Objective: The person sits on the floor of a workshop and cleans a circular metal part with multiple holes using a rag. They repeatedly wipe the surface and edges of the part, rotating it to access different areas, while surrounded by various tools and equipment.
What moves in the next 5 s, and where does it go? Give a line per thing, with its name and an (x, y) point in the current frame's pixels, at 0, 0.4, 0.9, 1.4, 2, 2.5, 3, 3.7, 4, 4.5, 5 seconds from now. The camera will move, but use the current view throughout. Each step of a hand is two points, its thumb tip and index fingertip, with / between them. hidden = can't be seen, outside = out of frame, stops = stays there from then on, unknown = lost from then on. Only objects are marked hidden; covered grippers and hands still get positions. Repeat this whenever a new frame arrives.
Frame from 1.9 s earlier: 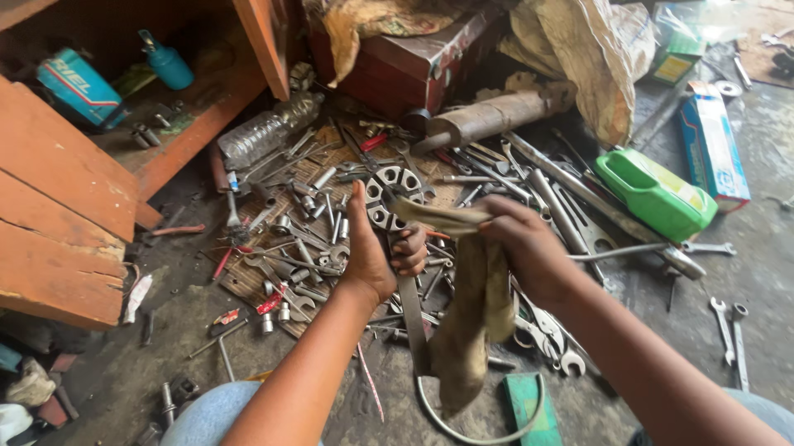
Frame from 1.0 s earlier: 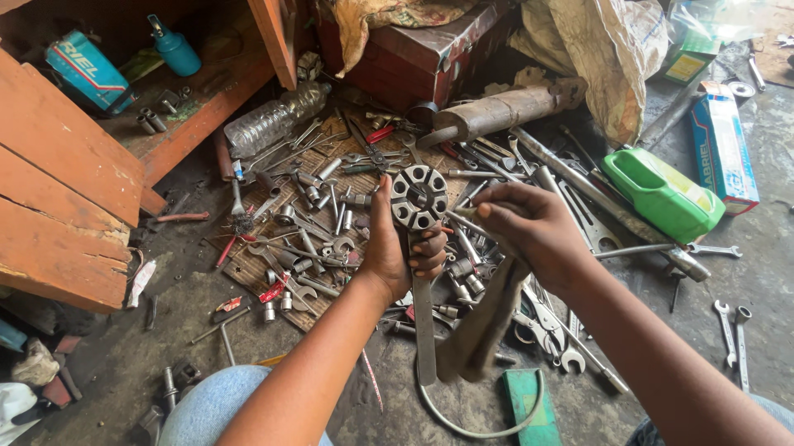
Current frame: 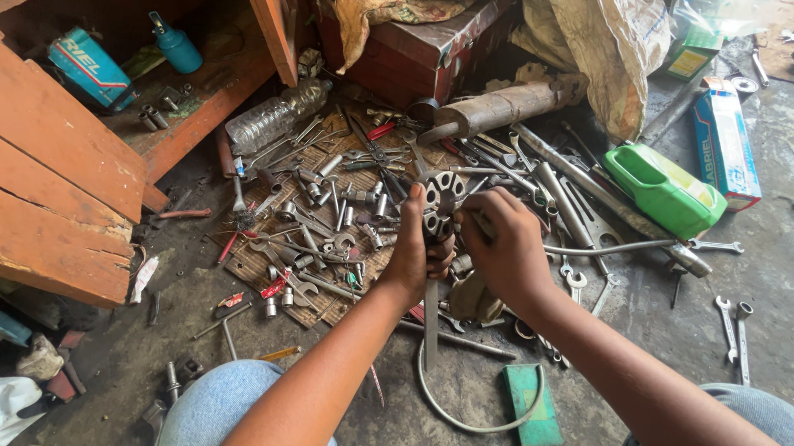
round metal part with holes: (443, 204) (445, 203) (439, 207) (462, 207) (476, 224) (457, 197) (446, 203) (443, 206) (473, 233) (490, 237) (468, 201)
dirty olive-brown rag: (475, 292) (470, 272) (473, 286) (469, 295) (474, 301) (484, 278) (471, 266) (470, 265) (469, 302) (461, 313) (476, 276)
long flat metal file: (431, 316) (444, 316) (443, 327) hidden hidden (451, 332) (436, 338) (433, 333) (407, 315) (363, 284) (437, 348)
left hand: (407, 189)/(454, 225) (426, 199)/(460, 215) (432, 203)/(446, 240) (467, 217)/(475, 237) (507, 253)/(471, 237) (430, 186)/(448, 244) (417, 186)/(444, 238) (431, 199)/(454, 217) (497, 259)/(468, 255) (521, 274)/(455, 248) (479, 213)/(481, 250)
right hand: (460, 216)/(467, 207) (467, 206)/(474, 203) (465, 220)/(463, 210) (475, 219)/(472, 213) (493, 218)/(478, 204) (481, 217)/(477, 207) (472, 217)/(469, 206) (466, 229)/(465, 216) (482, 231)/(472, 226) (493, 225)/(483, 222) (487, 228)/(490, 213)

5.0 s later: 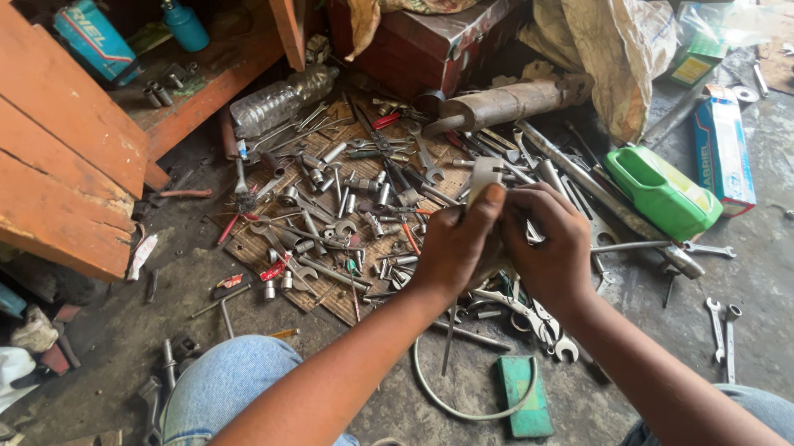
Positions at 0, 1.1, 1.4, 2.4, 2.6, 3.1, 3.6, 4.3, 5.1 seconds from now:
round metal part with holes: (486, 186) (516, 207) (523, 221) (529, 230) (523, 227) (520, 220) (526, 255) (521, 277) (522, 289)
dirty olive-brown rag: (490, 260) (504, 281) (458, 312) (502, 303) (470, 331) (485, 300) (481, 340) (491, 324) (553, 325)
long flat metal file: (449, 328) (405, 281) (394, 269) (386, 258) (374, 251) (391, 276) (382, 208) (392, 184) (399, 171)
left hand: (498, 197)/(496, 236) (549, 249)/(516, 225) (550, 274)/(504, 222) (551, 290)/(503, 233) (548, 284)/(479, 229) (550, 272)/(507, 218) (532, 308)/(484, 240) (508, 305)/(492, 243) (502, 263)/(490, 250)
right hand: (503, 213)/(507, 199) (530, 214)/(517, 188) (526, 217)/(517, 194) (536, 206)/(518, 206) (529, 220)/(523, 197) (526, 221)/(519, 192) (543, 232)/(523, 220) (518, 221)/(506, 229) (540, 250)/(525, 252)

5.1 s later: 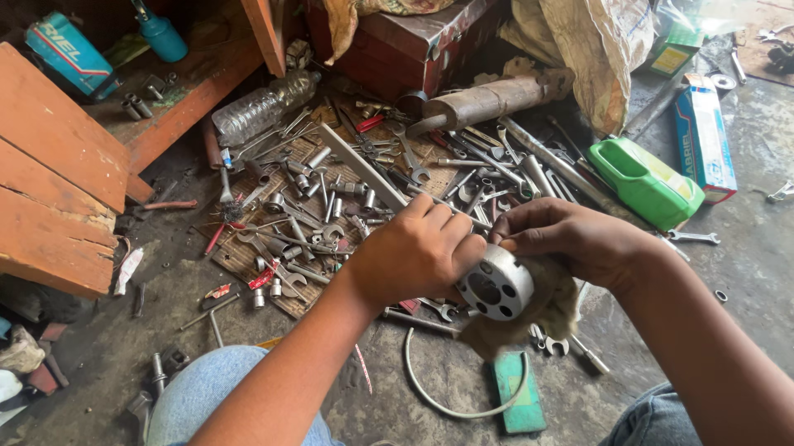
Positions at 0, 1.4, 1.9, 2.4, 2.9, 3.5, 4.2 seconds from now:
round metal part with holes: (494, 282) (446, 190) (460, 191) (475, 204) (448, 181) (461, 190) (450, 191)
dirty olive-brown rag: (527, 316) (479, 248) (468, 279) (478, 273) (466, 272) (482, 294) (478, 271)
long flat metal file: (367, 171) (440, 315) (427, 321) (407, 321) (444, 308) (416, 300) (436, 313)
left hand: (474, 258)/(461, 245) (436, 190)/(460, 215) (465, 202)/(464, 237) (488, 226)/(485, 231) (463, 192)/(471, 215) (466, 204)/(470, 224) (437, 183)/(456, 214)
right hand: (511, 243)/(498, 245) (476, 213)/(473, 199) (474, 210)/(471, 208) (491, 205)/(478, 206) (468, 207)/(462, 191) (479, 202)/(472, 202) (470, 204)/(475, 200)

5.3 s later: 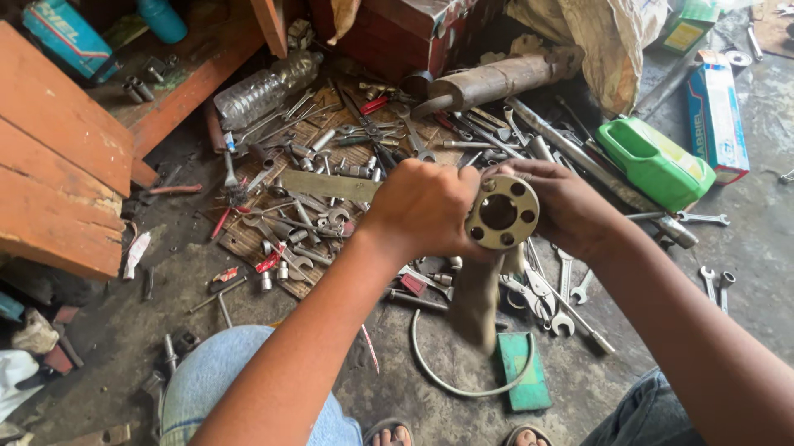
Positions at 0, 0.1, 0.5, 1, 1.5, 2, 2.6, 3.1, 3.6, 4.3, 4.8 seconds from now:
round metal part with holes: (501, 211) (502, 210) (475, 218) (471, 212) (405, 143) (424, 156) (477, 150) (511, 128) (500, 188) (476, 186) (498, 107)
dirty olive-brown rag: (478, 291) (464, 273) (468, 272) (474, 271) (468, 241) (460, 206) (491, 218) (512, 196) (482, 214) (467, 165) (499, 131)
long flat metal file: (335, 186) (332, 191) (317, 205) (337, 228) (279, 187) (274, 179) (331, 124) (359, 134) (381, 160) (363, 205) (347, 147)
left hand: (512, 262)/(452, 202) (511, 257)/(452, 199) (482, 244)/(444, 202) (486, 242)/(449, 210) (423, 164)/(400, 127) (436, 190)/(382, 143) (495, 193)/(442, 146) (535, 156)/(462, 130) (490, 234)/(474, 178) (448, 209)/(436, 213) (444, 141)/(436, 145)
right hand: (509, 171)/(492, 173) (508, 160)/(489, 167) (475, 193)/(470, 183) (470, 192)/(467, 185) (411, 137)/(406, 132) (449, 113)/(448, 120) (498, 154)/(491, 140) (518, 114)/(508, 92) (512, 193)/(523, 196) (485, 198)/(493, 206) (496, 134)/(490, 152)

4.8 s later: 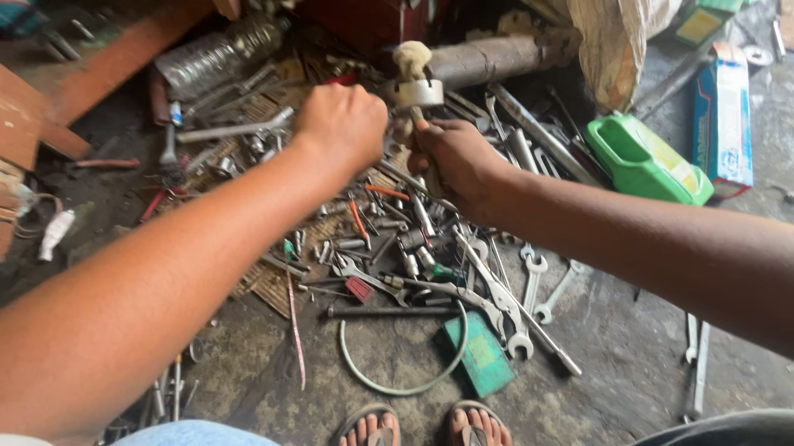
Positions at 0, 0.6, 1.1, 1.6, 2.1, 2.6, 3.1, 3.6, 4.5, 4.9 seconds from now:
round metal part with holes: (418, 94) (439, 207) (443, 250) (398, 277) (368, 197) (373, 176) (381, 189) (376, 182) (397, 188) (409, 189)
dirty olive-brown rag: (419, 124) (415, 241) (418, 280) (541, 141) (574, 190) (534, 199) (520, 215) (486, 243) (440, 263) (464, 260)
long flat metal file: (238, 129) (267, 151) (296, 155) (247, 163) hidden hidden hidden (291, 335) (309, 351) (316, 365)
left hand: (365, 131)/(358, 135) (392, 217)/(373, 214) (386, 244)/(376, 238) (345, 275)/(334, 260) (343, 211)/(331, 243) (342, 187)/(349, 230) (343, 231)/(341, 217) (384, 222)/(365, 201) (405, 226)/(394, 219) (417, 229)/(398, 233)
right hand: (415, 128)/(408, 150) (489, 159)/(463, 119) (446, 238)/(458, 232) (604, 133)/(602, 128) (586, 143)/(591, 151) (527, 156)/(501, 142) (501, 177)/(482, 154) (455, 214)/(452, 195) (425, 224)/(423, 209) (463, 200)/(458, 183)

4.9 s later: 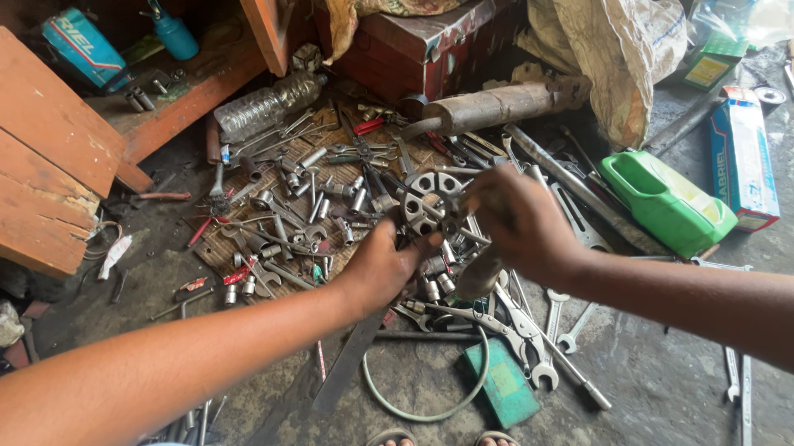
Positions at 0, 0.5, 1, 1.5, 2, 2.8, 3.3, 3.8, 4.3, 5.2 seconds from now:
round metal part with holes: (432, 203) (406, 197) (399, 202) (405, 205) (411, 208) (418, 196) (434, 168) outside outside (415, 7)
dirty olive-brown rag: (481, 263) (504, 247) (487, 261) (473, 268) (468, 269) (472, 268) (479, 251) (477, 159) (457, 119) (447, 136)
long flat metal file: (349, 359) (388, 331) (407, 318) (410, 331) (407, 333) (438, 340) (410, 293) (393, 176) (403, 184) (422, 199)
left hand: (439, 237)/(423, 243) (412, 219)/(423, 241) (402, 227)/(423, 227) (409, 227)/(427, 242) (414, 226)/(425, 232) (434, 247)/(426, 214) (426, 215)/(444, 172) (429, 38)/outside outside (430, 12)/(439, 35)
right hand: (479, 210)/(474, 194) (534, 179)/(531, 168) (493, 214)/(477, 209) (459, 233)/(455, 225) (445, 229)/(443, 215) (458, 230)/(445, 215) (469, 188)/(470, 174) (485, 21)/outside (479, 17)/(472, 21) (443, 41)/(440, 34)

